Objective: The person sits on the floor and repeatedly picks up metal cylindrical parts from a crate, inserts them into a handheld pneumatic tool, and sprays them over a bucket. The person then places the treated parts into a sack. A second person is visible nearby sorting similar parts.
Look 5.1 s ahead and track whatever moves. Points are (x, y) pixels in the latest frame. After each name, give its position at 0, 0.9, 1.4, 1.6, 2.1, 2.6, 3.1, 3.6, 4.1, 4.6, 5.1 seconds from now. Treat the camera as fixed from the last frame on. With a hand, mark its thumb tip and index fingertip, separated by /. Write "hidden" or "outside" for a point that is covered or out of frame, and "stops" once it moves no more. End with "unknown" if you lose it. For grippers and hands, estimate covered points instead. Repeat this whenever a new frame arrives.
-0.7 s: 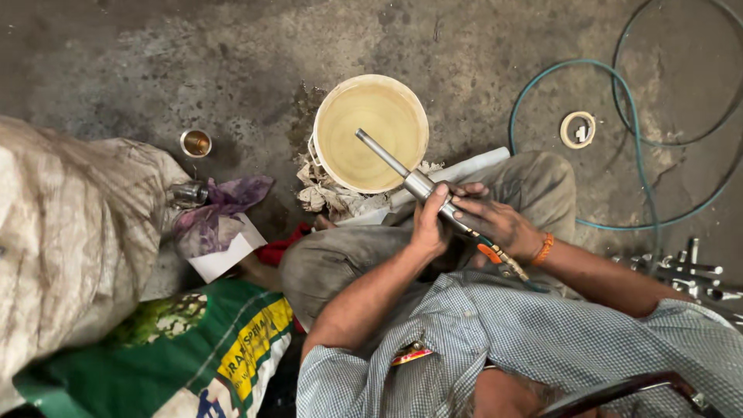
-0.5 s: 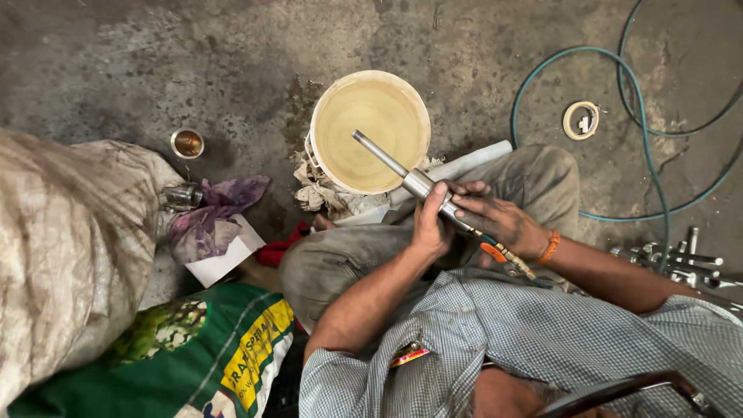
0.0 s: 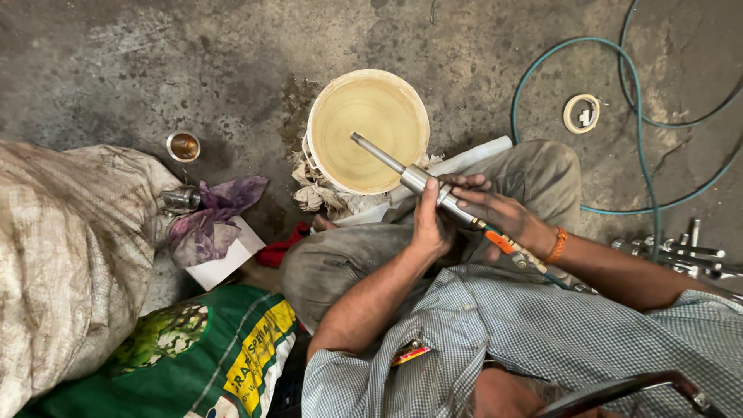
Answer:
steel cylindrical part with thin shaft: (398, 168) (404, 151) (387, 146) (379, 145) (373, 139) (372, 139) (374, 132) (381, 147) (442, 177) (445, 196) (456, 189)
pneumatic tool with orange valve lever and teal hose: (483, 228) (499, 187) (493, 169) (487, 161) (466, 150) (449, 146) (455, 147) (463, 220) (490, 260) (498, 255) (507, 253)
left hand: (429, 182)/(459, 182) (436, 169)/(464, 155) (430, 179)/(445, 158) (424, 171)/(438, 149) (413, 165)/(425, 140) (410, 164)/(420, 136) (396, 153)/(426, 135) (389, 151)/(418, 161) (450, 200)/(476, 201) (502, 219)/(485, 191) (502, 219)/(480, 162)
right hand: (488, 261)/(462, 206) (529, 193)/(470, 159) (523, 161)/(460, 150) (517, 149)/(453, 144) (492, 135)/(438, 140) (463, 136)/(427, 131) (468, 145)/(435, 140) (471, 231)/(476, 209) (503, 248)/(472, 231) (458, 245)/(452, 236) (470, 246)/(465, 225)

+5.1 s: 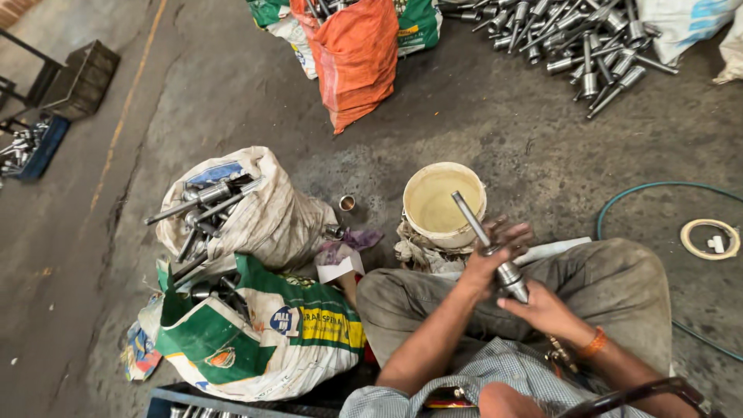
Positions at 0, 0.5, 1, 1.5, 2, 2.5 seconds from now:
steel cylindrical part with thin shaft: (482, 237) (489, 226) (594, 131) hidden hidden hidden
pneumatic tool with orange valve lever and teal hose: (532, 311) (536, 302) (585, 209) (568, 214) (585, 213) (589, 223)
left hand: (503, 254)/(501, 218) (516, 255)/(497, 218) (445, 228)/(440, 219) (425, 250)/(419, 243) (386, 353)/(374, 343) outside
right hand: (500, 300)/(502, 285) (507, 288)/(512, 264) (564, 164)/(578, 164) (545, 184)/(556, 183) (560, 176)/(565, 183) (561, 181)/(571, 194)

